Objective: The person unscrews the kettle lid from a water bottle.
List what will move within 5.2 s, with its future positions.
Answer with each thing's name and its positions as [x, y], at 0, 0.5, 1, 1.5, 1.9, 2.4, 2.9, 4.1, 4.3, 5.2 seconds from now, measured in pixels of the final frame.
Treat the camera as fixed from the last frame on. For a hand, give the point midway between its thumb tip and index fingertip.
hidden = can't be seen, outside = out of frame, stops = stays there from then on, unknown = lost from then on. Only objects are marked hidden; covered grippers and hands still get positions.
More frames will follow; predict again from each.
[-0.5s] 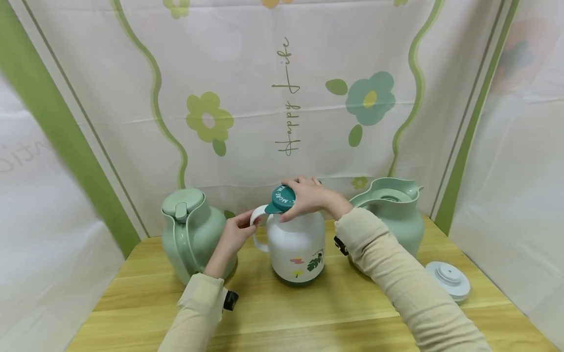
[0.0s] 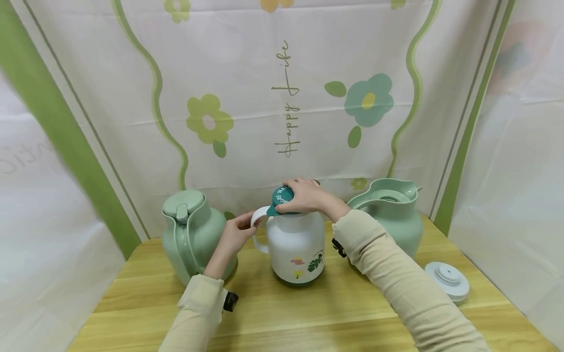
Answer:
teal and white kettle lid: [287, 198] [288, 199] [288, 197] [287, 197] [290, 189] [304, 186] [315, 193] [329, 231] [327, 236] [326, 249]
right hand: [279, 195] [273, 192] [284, 191] [282, 196] [285, 186] [301, 178] [311, 185] [328, 228] [327, 233] [330, 242]

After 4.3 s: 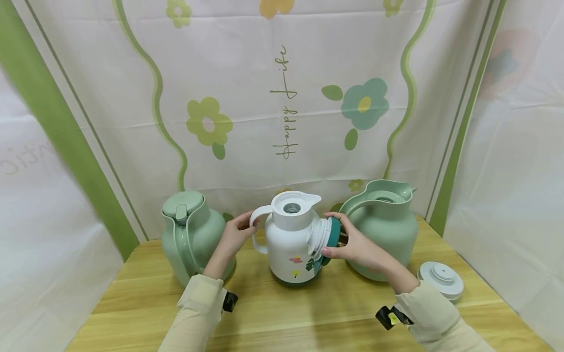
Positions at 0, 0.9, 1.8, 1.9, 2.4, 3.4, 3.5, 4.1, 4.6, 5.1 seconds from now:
teal and white kettle lid: [324, 236] [323, 248] [326, 255] [325, 257] [327, 264] [336, 292] stops
right hand: [324, 233] [327, 242] [329, 254] [329, 255] [332, 264] [339, 291] [341, 291] [344, 293] [343, 297] [345, 298]

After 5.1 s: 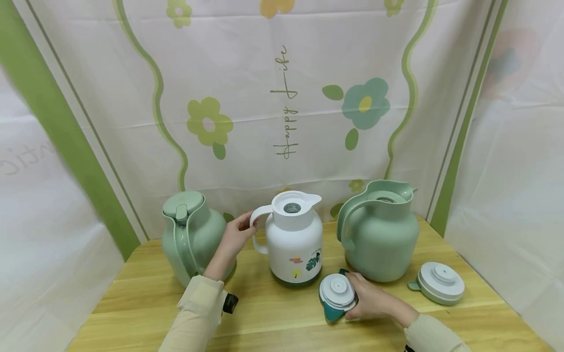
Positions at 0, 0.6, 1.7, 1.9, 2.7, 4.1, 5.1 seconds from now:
teal and white kettle lid: [337, 294] [334, 280] stops
green thermos kettle: [197, 242] [197, 242] [197, 242] [199, 246] [199, 247] [213, 252] [213, 253]
green kettle lid with lever: [183, 204] [183, 204] [183, 204] [183, 204] [183, 204] [202, 207] [202, 207]
left hand: [256, 220] [245, 221] [177, 227] [180, 231] [176, 236] [180, 245] [180, 248]
right hand: [345, 299] [339, 285] [288, 259] [280, 257] [244, 226] [215, 207] [198, 212]

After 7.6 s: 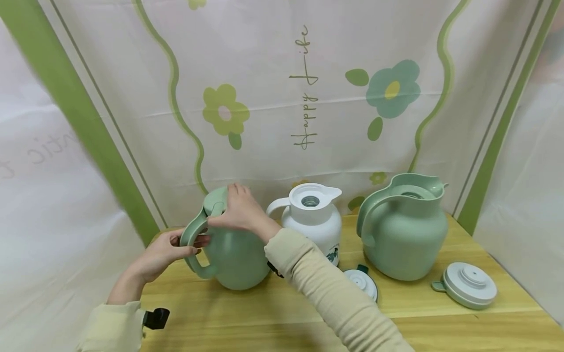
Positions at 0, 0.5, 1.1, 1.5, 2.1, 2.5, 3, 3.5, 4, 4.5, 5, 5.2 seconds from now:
right hand: [217, 204] [219, 204] [225, 203] [230, 201] [228, 197] [235, 195] [224, 198] [229, 198] [223, 198] [220, 199] [227, 199] [228, 197]

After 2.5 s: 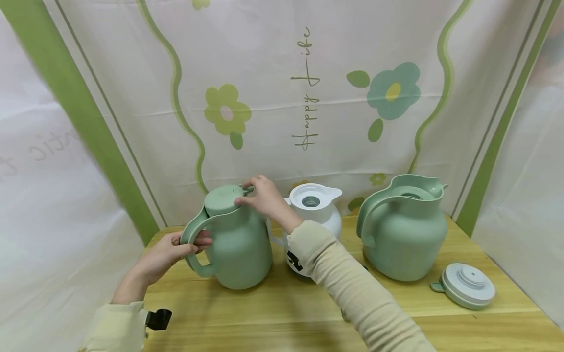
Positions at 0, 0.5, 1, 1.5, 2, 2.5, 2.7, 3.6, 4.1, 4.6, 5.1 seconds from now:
right hand: [236, 194] [225, 197] [231, 197] [224, 197] [222, 198] [228, 198] [229, 196] [228, 197] [233, 198] [222, 202] [226, 201]

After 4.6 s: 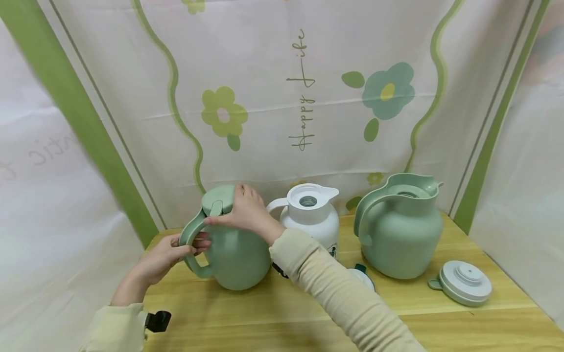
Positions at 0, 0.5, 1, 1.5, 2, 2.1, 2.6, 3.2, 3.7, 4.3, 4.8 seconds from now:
right hand: [220, 203] [224, 202] [233, 198] [219, 201] [224, 196] [226, 195] [227, 196] [224, 197] stops

